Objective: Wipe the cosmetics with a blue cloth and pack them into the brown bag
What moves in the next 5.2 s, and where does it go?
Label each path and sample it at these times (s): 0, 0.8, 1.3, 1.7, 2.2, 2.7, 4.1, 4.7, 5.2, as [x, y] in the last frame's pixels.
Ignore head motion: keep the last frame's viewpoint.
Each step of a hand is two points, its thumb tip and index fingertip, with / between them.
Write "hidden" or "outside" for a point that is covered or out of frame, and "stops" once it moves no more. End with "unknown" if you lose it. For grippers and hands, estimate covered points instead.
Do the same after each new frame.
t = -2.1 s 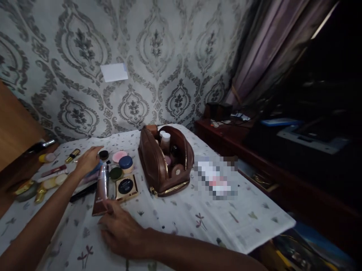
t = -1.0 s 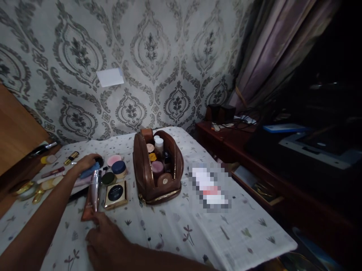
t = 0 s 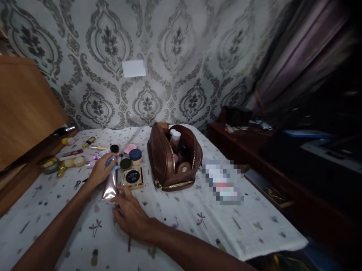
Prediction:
metallic rose-gold tube: [111, 184] [118, 182] [122, 185] [120, 185] [119, 193] [119, 192] [122, 203] [118, 190] [115, 209]
blue cloth: [111, 162] [108, 171] [109, 174] [106, 183] [104, 186] [108, 182] [117, 201] [111, 195] [120, 188]
left hand: [117, 158]/[119, 156] [114, 154]/[115, 157] [116, 155]/[115, 163] [113, 161]/[114, 167] [108, 162]/[110, 174] [100, 157]/[111, 166] [128, 181]/[133, 196] [122, 171]/[128, 189] [124, 174]/[126, 178]
right hand: [114, 212]/[107, 203] [117, 204]/[122, 175] [120, 205]/[124, 177] [124, 201]/[121, 190] [124, 198]/[115, 200] [122, 196]/[119, 187] [129, 182]/[132, 171] [132, 181]/[132, 170] [124, 190]/[125, 180]

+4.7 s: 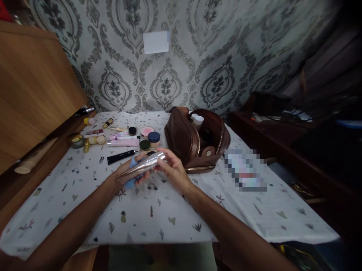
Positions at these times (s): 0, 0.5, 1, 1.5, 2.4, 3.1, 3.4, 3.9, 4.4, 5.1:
metallic rose-gold tube: [141, 167] [139, 183] [138, 183] [139, 176] [140, 177] [161, 187] [163, 190] [161, 189] [158, 184] [164, 192]
blue cloth: [132, 172] [141, 166] [146, 168] [137, 168] [145, 167] [140, 164] [139, 168] [141, 168] [139, 171] [151, 172]
left hand: [146, 150]/[151, 167] [148, 153]/[149, 157] [153, 180]/[156, 163] [139, 182]/[150, 165] [153, 171]/[154, 162] [147, 155]/[148, 152] [148, 157]/[149, 162] [151, 159]/[146, 166] [145, 151]/[149, 154] [158, 151]/[163, 154]
right hand: [158, 159]/[156, 150] [151, 167]/[149, 158] [152, 164]/[152, 162] [154, 162]/[152, 156] [156, 160]/[156, 159] [156, 164]/[148, 172] [152, 173]/[148, 177] [145, 179]/[152, 178] [154, 167]/[148, 170] [163, 169]/[157, 167]

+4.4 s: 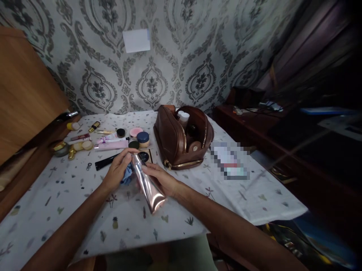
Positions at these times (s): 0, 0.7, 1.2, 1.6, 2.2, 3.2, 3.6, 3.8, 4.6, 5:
metallic rose-gold tube: [147, 184] [158, 191] [241, 133] [301, 75] [220, 95] [197, 114] [196, 116] [195, 117] [195, 113] [192, 113]
blue cloth: [127, 174] [138, 174] [170, 164] [175, 141] [177, 147] [176, 150] stops
left hand: [132, 153]/[137, 155] [144, 151]/[150, 154] [179, 145]/[182, 150] [182, 129]/[183, 130] [180, 142]/[189, 135] [179, 144]/[190, 133] [179, 144]/[191, 133] [179, 144]/[189, 134] stops
right hand: [141, 168]/[137, 171] [148, 170]/[144, 168] [207, 144]/[204, 134] [270, 95]/[288, 73] [207, 104]/[207, 91] [191, 117]/[191, 113] [191, 116]/[191, 117] [191, 116]/[190, 116] [192, 117]/[190, 115] [194, 130]/[196, 132]

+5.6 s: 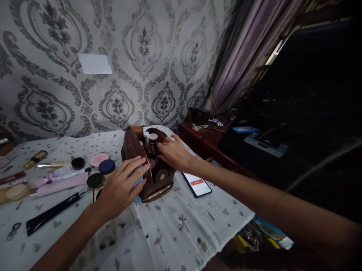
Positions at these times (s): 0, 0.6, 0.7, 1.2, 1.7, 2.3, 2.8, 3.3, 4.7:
blue cloth: [137, 190] [138, 189] [138, 189] [137, 189] [138, 189] [138, 190] [137, 189] [103, 209] [65, 207]
pink tube with silver cap: [62, 184] [62, 184] [62, 184] [62, 184] [62, 184] [62, 184] [62, 184] [62, 184] [82, 175]
left hand: [144, 178]/[151, 166] [144, 178]/[151, 166] [144, 178]/[151, 166] [143, 177]/[151, 166] [144, 177]/[151, 166] [143, 177]/[152, 166] [144, 178]/[152, 165] [108, 197]/[115, 187] [79, 189]/[67, 200]
right hand: [158, 155]/[160, 151] [160, 157]/[160, 153] [160, 158]/[160, 152] [160, 158]/[160, 152] [152, 140]/[150, 136] [157, 139]/[155, 135] [158, 140]/[155, 135] [153, 156]/[148, 153] [73, 240]/[82, 200]

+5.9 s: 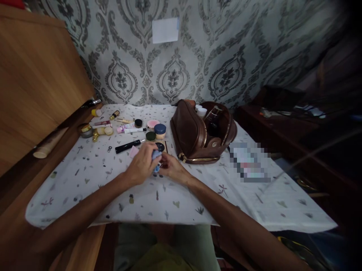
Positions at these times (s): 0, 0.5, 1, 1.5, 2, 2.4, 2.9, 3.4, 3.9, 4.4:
blue cloth: [157, 160] [145, 150] [130, 149] [159, 150] [150, 155] [150, 155] [131, 154] [150, 156] [139, 159] [140, 160]
pink tube with silver cap: [139, 154] [149, 160] [146, 157] [143, 156] [146, 159] [147, 158] [144, 160] [145, 162] [145, 163] [144, 165]
left hand: [157, 155]/[158, 151] [148, 150]/[147, 152] [134, 141]/[129, 136] [160, 160]/[163, 157] [153, 163]/[155, 157] [151, 164]/[148, 156] [132, 162]/[127, 160] [152, 162]/[145, 157] [143, 169]/[137, 158] [147, 166]/[139, 160]

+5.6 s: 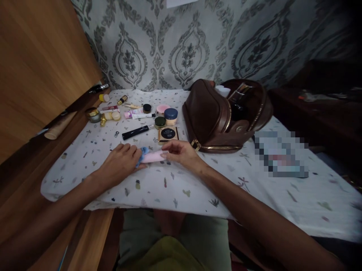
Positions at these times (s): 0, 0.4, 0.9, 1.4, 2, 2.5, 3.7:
blue cloth: [143, 155] [157, 154] [159, 144] [150, 159] [149, 153] [149, 122] [150, 135]
pink tube with silver cap: [150, 157] [152, 161] [154, 165] [152, 164] [166, 148] [173, 152] [169, 159]
left hand: [147, 164]/[137, 157] [167, 163]/[160, 155] [166, 143]/[154, 148] [152, 168]/[150, 160] [162, 161]/[156, 158] [149, 117]/[150, 127] [153, 126]/[146, 138]
right hand: [160, 156]/[163, 151] [160, 159]/[160, 144] [160, 157]/[156, 149] [159, 160]/[157, 154] [176, 136]/[172, 135] [169, 139]/[166, 147] [164, 146]/[155, 156]

